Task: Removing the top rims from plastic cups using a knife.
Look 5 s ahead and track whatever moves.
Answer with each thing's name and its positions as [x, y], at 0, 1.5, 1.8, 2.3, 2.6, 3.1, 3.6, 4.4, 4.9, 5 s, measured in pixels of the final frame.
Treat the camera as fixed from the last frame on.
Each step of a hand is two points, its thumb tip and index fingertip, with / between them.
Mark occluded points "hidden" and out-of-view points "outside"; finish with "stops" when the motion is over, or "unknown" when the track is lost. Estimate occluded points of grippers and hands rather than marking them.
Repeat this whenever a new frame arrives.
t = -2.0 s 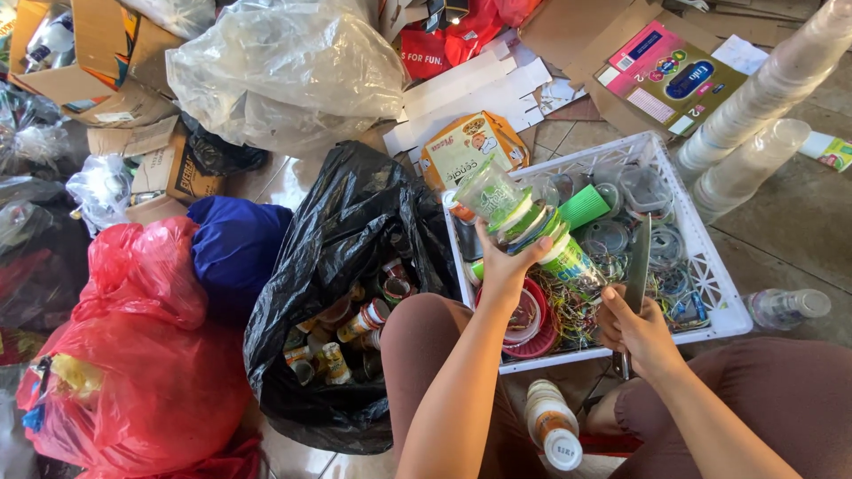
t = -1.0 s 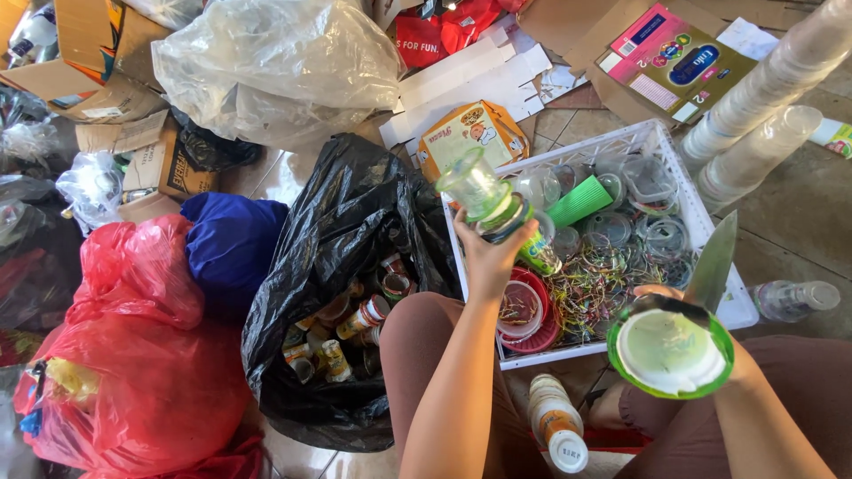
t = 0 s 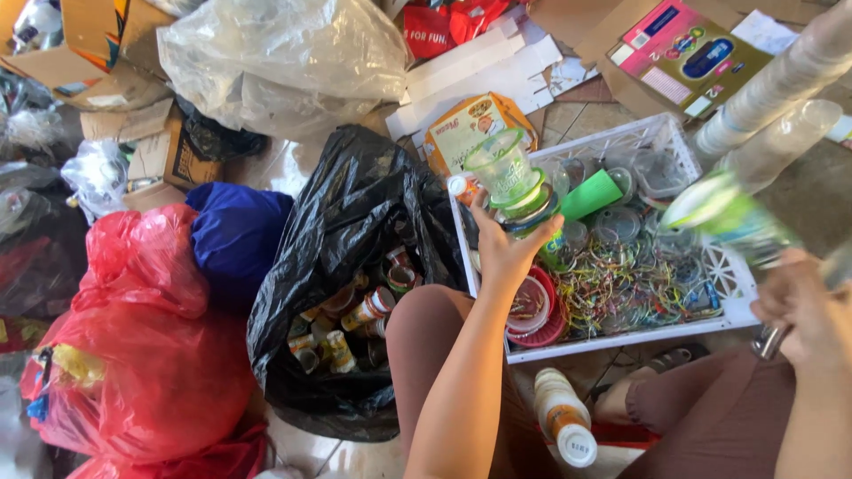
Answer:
kitchen knife: [815, 293] [711, 271] [675, 306] [699, 268] [699, 263] [703, 253] [651, 312] [616, 271] [619, 278] [619, 278]
green printed plastic cup: [726, 220] [646, 253] [614, 256] [627, 283] [631, 287] [629, 245] [575, 229] [532, 213] [537, 219] [537, 219]
stack of nested printed plastic cups: [520, 190] hidden hidden hidden hidden [581, 278] stops
left hand: [557, 225]/[488, 185] [649, 296]/[611, 214] [628, 293]/[595, 211] [609, 314]/[605, 233] [614, 320]/[623, 237] [595, 239]/[605, 234] [575, 227]/[575, 222] [539, 219]/[541, 228] [536, 216]/[549, 225] [534, 216]/[548, 226]
right hand: [778, 264]/[784, 265] [700, 262]/[688, 283] [687, 267]/[659, 257] [662, 282]/[659, 263] [657, 279]/[656, 268] [659, 268]/[667, 261] [630, 276]/[622, 265] [631, 296]/[627, 258] [630, 300]/[626, 266] [629, 301]/[626, 271]

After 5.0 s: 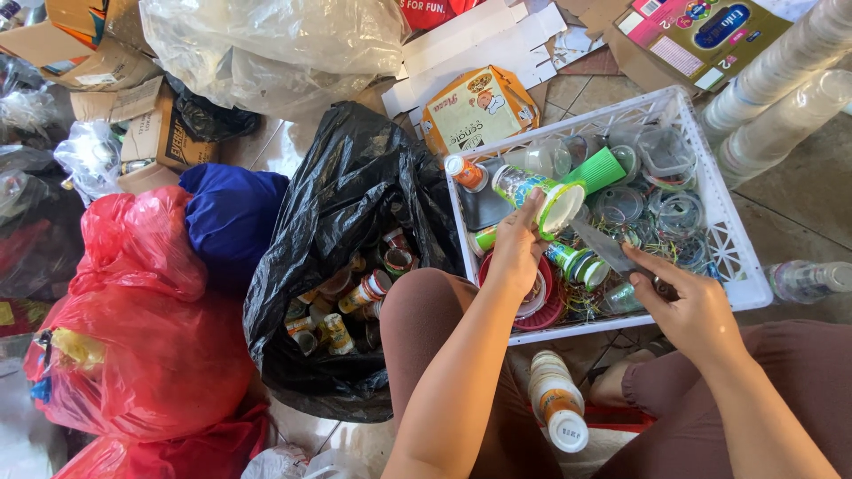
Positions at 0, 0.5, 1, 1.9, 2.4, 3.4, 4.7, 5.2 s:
kitchen knife: [623, 261] [635, 257] [631, 257] [640, 256] [641, 257] [633, 256] [628, 256] [619, 259]
left hand: [533, 195]/[549, 206] [527, 192]/[540, 204] [536, 194]/[538, 215] [554, 200]/[547, 213] [553, 204]/[546, 218] [542, 204]/[532, 218] [537, 207]/[526, 219] [530, 205]/[517, 224]
right hand: [633, 285]/[631, 253] [641, 278]/[641, 242] [641, 276]/[640, 244] [654, 281]/[653, 251] [655, 282]/[653, 254] [645, 277]/[643, 246] [641, 278]/[638, 249] [639, 284]/[633, 254]

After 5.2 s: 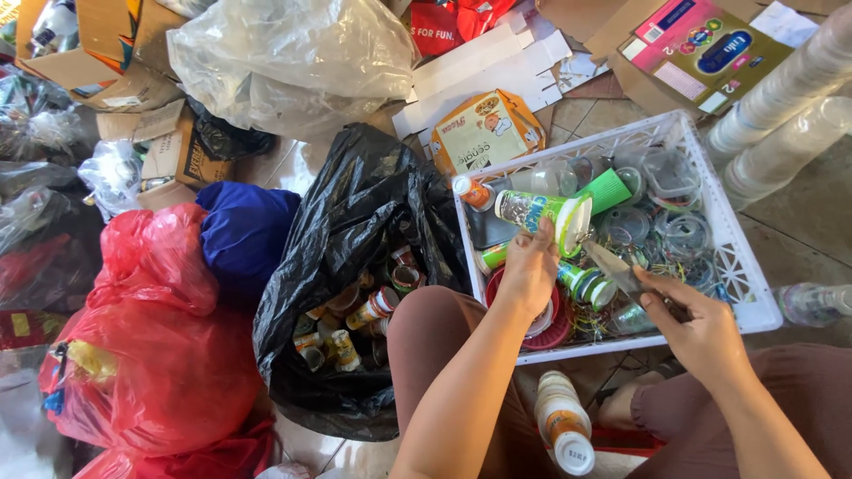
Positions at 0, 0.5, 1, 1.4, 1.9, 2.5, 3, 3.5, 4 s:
kitchen knife: [626, 279] [617, 278] [613, 277] [616, 283] [651, 314] [663, 299] [677, 317] [698, 317] [733, 285]
green printed plastic cup: [543, 216] [539, 206] [537, 207] [543, 204] [561, 215] [573, 230] [597, 242] [610, 252] [645, 263]
left hand: [537, 226]/[524, 244] [536, 217]/[523, 239] [533, 220]/[522, 238] [543, 219]/[537, 233] [557, 232]/[562, 237] [574, 242]/[565, 248] [590, 247]/[595, 262] [573, 229]/[613, 227] [610, 223]/[657, 235]
right hand: [646, 305]/[640, 274] [633, 300]/[628, 274] [630, 296]/[619, 268] [633, 296]/[618, 269] [628, 286]/[666, 235] [627, 280]/[676, 233] [643, 301]/[681, 257] [682, 270]/[719, 249] [690, 280]/[749, 228]

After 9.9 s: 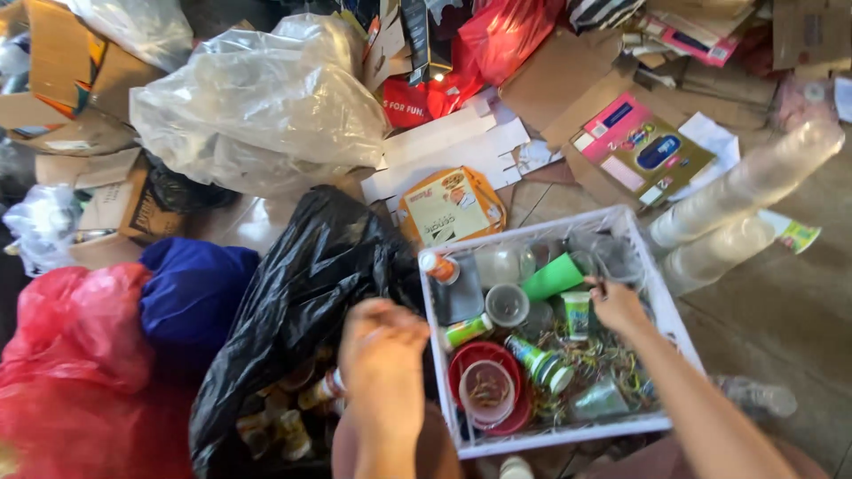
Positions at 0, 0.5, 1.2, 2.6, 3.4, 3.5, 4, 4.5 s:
kitchen knife: [599, 282] [591, 305] [748, 444] [655, 400] [627, 417] [621, 411] [616, 415] [624, 439]
green printed plastic cup: [576, 314] [600, 321] [605, 410] [585, 370] [575, 359] [573, 358] [573, 361] [550, 343]
left hand: [389, 335]/[392, 309] [462, 322]/[467, 310] [614, 448]/[602, 377] [562, 360]/[586, 365] [560, 356]/[554, 355] [560, 355]/[550, 352] [573, 356]/[554, 341] [541, 348]/[526, 338]
right hand: [598, 294]/[594, 290] [603, 320]/[602, 313] [649, 434]/[661, 386] [664, 399]/[621, 375] [632, 400]/[609, 423] [629, 402]/[603, 410] [620, 400]/[591, 405] [622, 411]/[591, 396]

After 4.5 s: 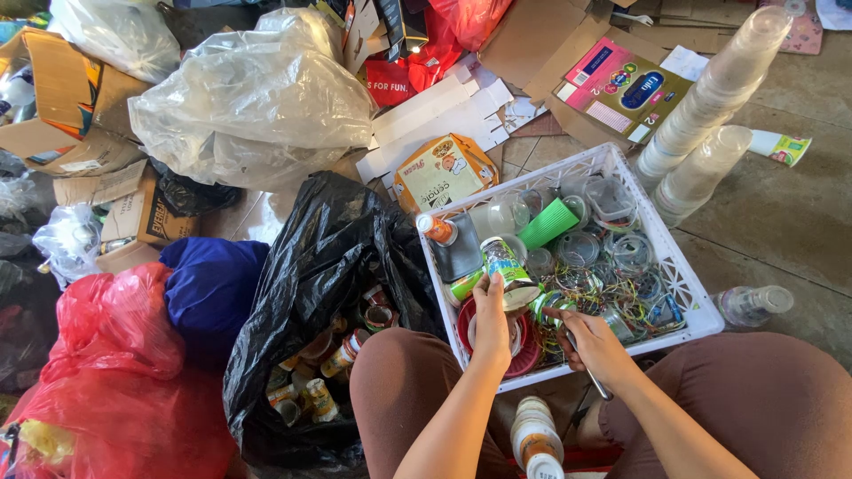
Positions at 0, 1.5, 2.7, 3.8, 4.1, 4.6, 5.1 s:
kitchen knife: [572, 339] [573, 335] [572, 334] [557, 312] [554, 314] [567, 304] [570, 321]
left hand: [495, 274]/[488, 275] [535, 286]/[500, 267] [527, 290]/[496, 268] [520, 290]/[483, 269] [512, 285]/[476, 268] [516, 288]/[478, 260] [528, 278]/[481, 257]

